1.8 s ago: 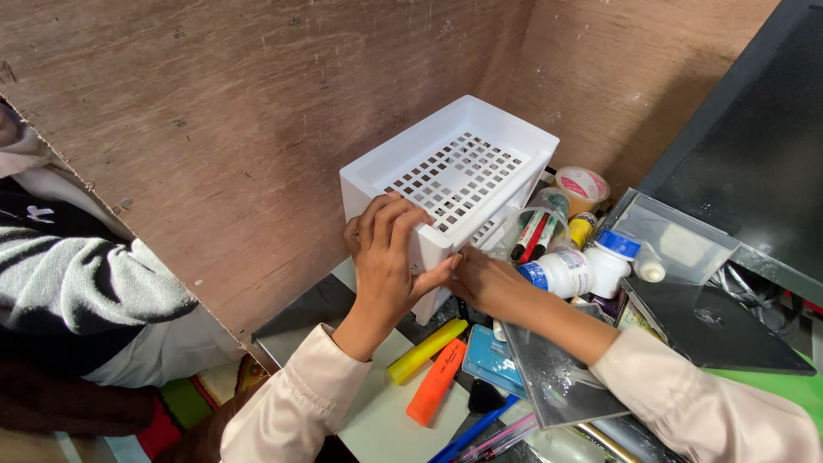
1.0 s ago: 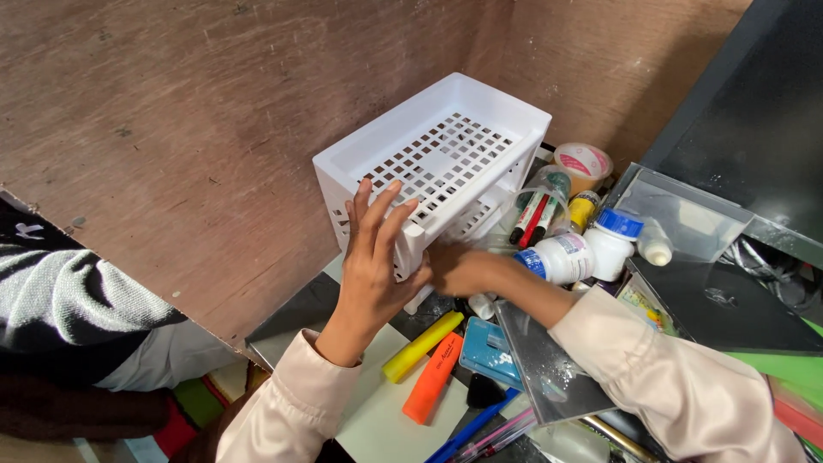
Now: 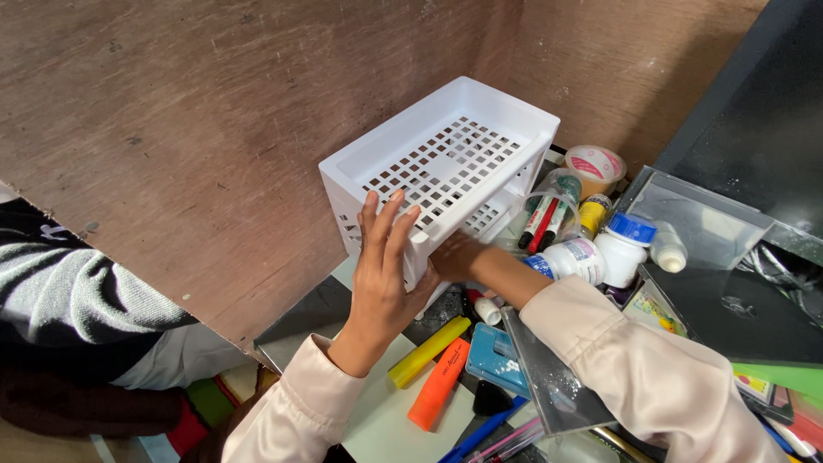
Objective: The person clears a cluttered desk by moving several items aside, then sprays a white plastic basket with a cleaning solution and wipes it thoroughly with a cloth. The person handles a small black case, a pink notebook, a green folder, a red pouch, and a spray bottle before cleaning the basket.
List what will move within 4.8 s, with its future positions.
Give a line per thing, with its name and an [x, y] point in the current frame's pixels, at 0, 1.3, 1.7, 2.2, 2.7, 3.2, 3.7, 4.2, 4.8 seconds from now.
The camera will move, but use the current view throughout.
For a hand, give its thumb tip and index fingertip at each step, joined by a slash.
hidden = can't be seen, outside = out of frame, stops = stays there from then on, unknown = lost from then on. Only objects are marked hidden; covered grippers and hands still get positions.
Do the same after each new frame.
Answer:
white plastic two-tier basket: [440, 180] [441, 183] [439, 179] [437, 180] [445, 183] [440, 182] [437, 186] [456, 176] [456, 192]
checked cleaning cloth: hidden hidden hidden hidden hidden hidden [501, 207] [479, 262] [518, 207]
left hand: [427, 263]/[413, 209] [435, 272]/[428, 230] [434, 271]/[428, 227] [434, 272]/[426, 230] [438, 270]/[432, 231] [435, 269]/[428, 228] [444, 273]/[431, 224] [453, 253]/[449, 194] [494, 208]/[494, 174]
right hand: [436, 248]/[431, 228] [437, 273]/[420, 263] [434, 257]/[420, 238] [437, 260]/[421, 237] [434, 256]/[418, 231] [431, 286]/[432, 280] [488, 238]/[484, 229] [473, 269]/[474, 246] [480, 239]/[533, 181]

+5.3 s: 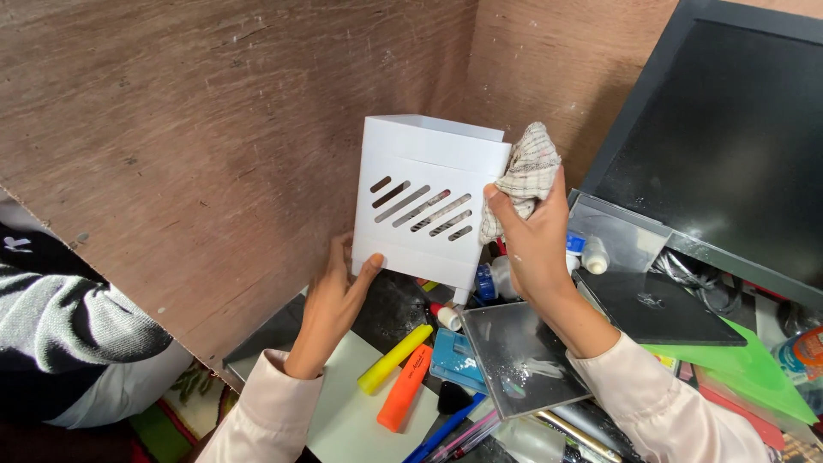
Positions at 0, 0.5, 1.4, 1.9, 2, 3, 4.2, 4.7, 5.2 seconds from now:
white plastic two-tier basket: [428, 203] [444, 193] [442, 195] [439, 196] [435, 195] [410, 187] [408, 196] [398, 197] [389, 184]
checked cleaning cloth: [525, 174] [411, 217] [382, 181] [382, 226] [411, 185] [385, 255] [443, 170] [524, 177] [539, 196]
left hand: [378, 252]/[354, 233] [381, 260]/[371, 227] [356, 255]/[371, 230] [360, 255]/[369, 281] [369, 252]/[376, 243] [344, 243]/[352, 227] [410, 255]/[390, 214] [444, 190]/[439, 172] [435, 200]/[420, 182]
right hand: [489, 188]/[518, 149] [393, 293]/[384, 227] [391, 224]/[388, 200] [383, 275]/[363, 228] [422, 231]/[405, 199] [411, 284]/[407, 263] [456, 177]/[459, 157] [534, 161]/[527, 156] [544, 172]/[539, 166]

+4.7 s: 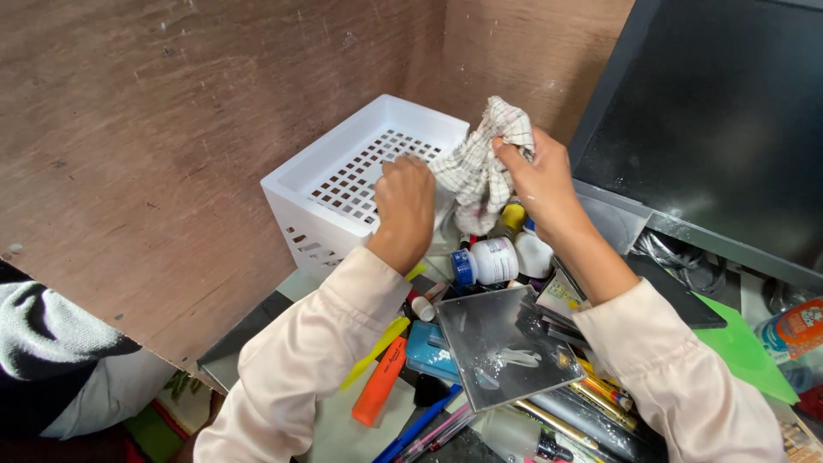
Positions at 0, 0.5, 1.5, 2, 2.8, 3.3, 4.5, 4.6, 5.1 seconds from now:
white plastic two-tier basket: [364, 186] [347, 174] [362, 210] [364, 211] [375, 214] [420, 207] [408, 193] [416, 195] [388, 168]
checked cleaning cloth: [486, 161] [505, 179] [454, 161] [414, 123] [420, 116] [487, 151] [363, 185] [356, 168] [400, 215]
left hand: [411, 177]/[404, 159] [396, 189]/[379, 171] [381, 246]/[352, 223] [362, 260]/[336, 256] [356, 268]/[329, 261] [353, 234]/[335, 213] [291, 206]/[302, 160] [288, 214]/[305, 160] [264, 183]/[286, 139]
right hand: [495, 144]/[489, 139] [508, 154]/[505, 148] [455, 212]/[436, 144] [397, 181]/[375, 108] [406, 105]/[402, 71] [470, 124]/[481, 103] [327, 218]/[310, 123] [314, 205]/[287, 126] [354, 291]/[319, 226]

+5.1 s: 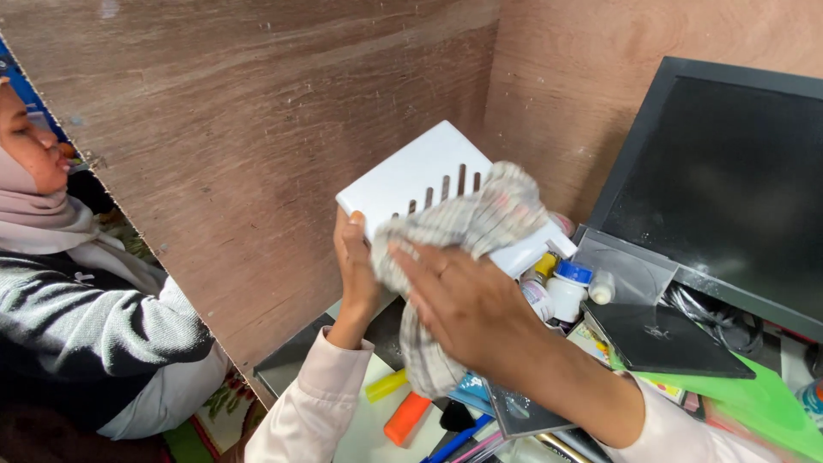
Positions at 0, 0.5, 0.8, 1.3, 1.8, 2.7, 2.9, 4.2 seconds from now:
white plastic two-tier basket: [444, 212] [424, 227] [423, 226] [395, 232] [402, 226] [420, 217] [428, 212] [430, 267]
checked cleaning cloth: [457, 244] [515, 254] [508, 232] [486, 253] [487, 267] [496, 272] [502, 281] [427, 281]
left hand: [353, 217]/[367, 187] [341, 210]/[357, 195] [348, 215]/[356, 200] [338, 256]/[342, 224] [324, 246]/[346, 233] [426, 298]/[426, 243] [426, 291]/[433, 241] [415, 248]/[414, 242]
right hand: [416, 301]/[396, 247] [509, 231]/[523, 187] [509, 226]/[526, 192] [491, 262]/[498, 222] [497, 248]/[487, 240] [501, 242]/[494, 241] [506, 243]/[504, 240] [422, 242]/[426, 252]

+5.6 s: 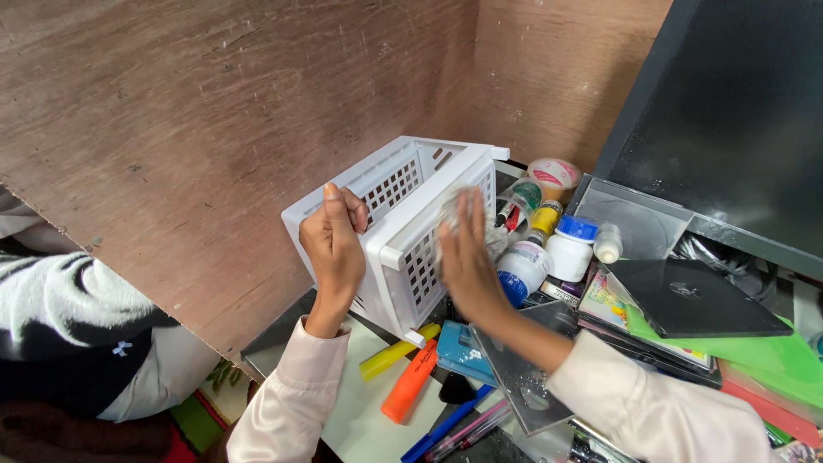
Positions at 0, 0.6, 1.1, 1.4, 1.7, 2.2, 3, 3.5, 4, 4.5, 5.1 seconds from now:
white plastic two-tier basket: [399, 231] [403, 228] [403, 224] [403, 226] [407, 225] [404, 226] [411, 229] [407, 227] [403, 227] [414, 218] [406, 217]
checked cleaning cloth: [460, 221] [462, 238] [492, 205] [448, 266] [451, 266] [466, 246] [473, 250] [468, 272] [488, 233] [532, 184] [536, 180]
left hand: [331, 188]/[363, 224] [327, 173]/[359, 211] [323, 164]/[357, 203] [329, 162]/[361, 201] [379, 191]/[380, 221] [458, 285]/[421, 216] [406, 208]/[398, 198] [406, 204]/[398, 195] [398, 244]/[396, 232] [403, 281]/[399, 267] [439, 312]/[429, 310]
right hand: [447, 226]/[465, 190] [446, 275]/[464, 220] [474, 225]/[492, 198] [448, 293]/[465, 238] [458, 277]/[466, 232] [469, 253]/[487, 224] [486, 245]/[487, 218] [481, 267]/[483, 252] [503, 217]/[514, 197] [545, 150]/[529, 153] [511, 169]/[523, 174]

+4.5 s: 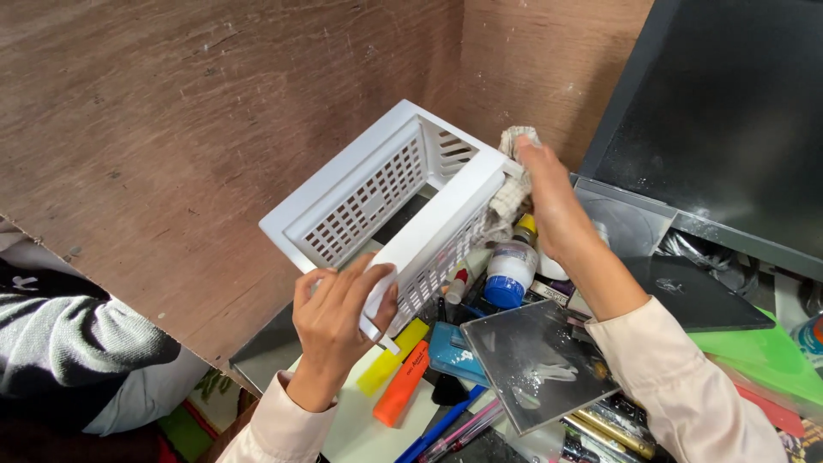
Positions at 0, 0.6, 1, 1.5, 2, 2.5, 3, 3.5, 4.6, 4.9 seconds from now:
white plastic two-tier basket: [396, 216] [388, 215] [392, 224] [366, 221] [357, 229] [356, 222] [348, 226] [354, 225] [471, 157] [470, 174]
checked cleaning cloth: [512, 180] [515, 176] [496, 156] [499, 158] [463, 213] [431, 189] [444, 159] [392, 230] [576, 108] [563, 103]
left hand: [386, 280]/[380, 266] [423, 309]/[412, 308] [414, 326]/[406, 318] [370, 327]/[227, 273] [373, 298]/[359, 280] [381, 288]/[374, 264] [367, 296]/[362, 277] [337, 273]/[338, 260] [312, 225]/[313, 203] [313, 218]/[259, 172]
right hand: [523, 146]/[509, 150] [491, 166]/[503, 170] [485, 165]/[497, 152] [486, 161]/[505, 139] [453, 190]/[473, 175] [395, 211]/[415, 174] [435, 169]/[425, 155] [385, 245]/[391, 215] [560, 149]/[537, 118] [545, 145]/[528, 101]

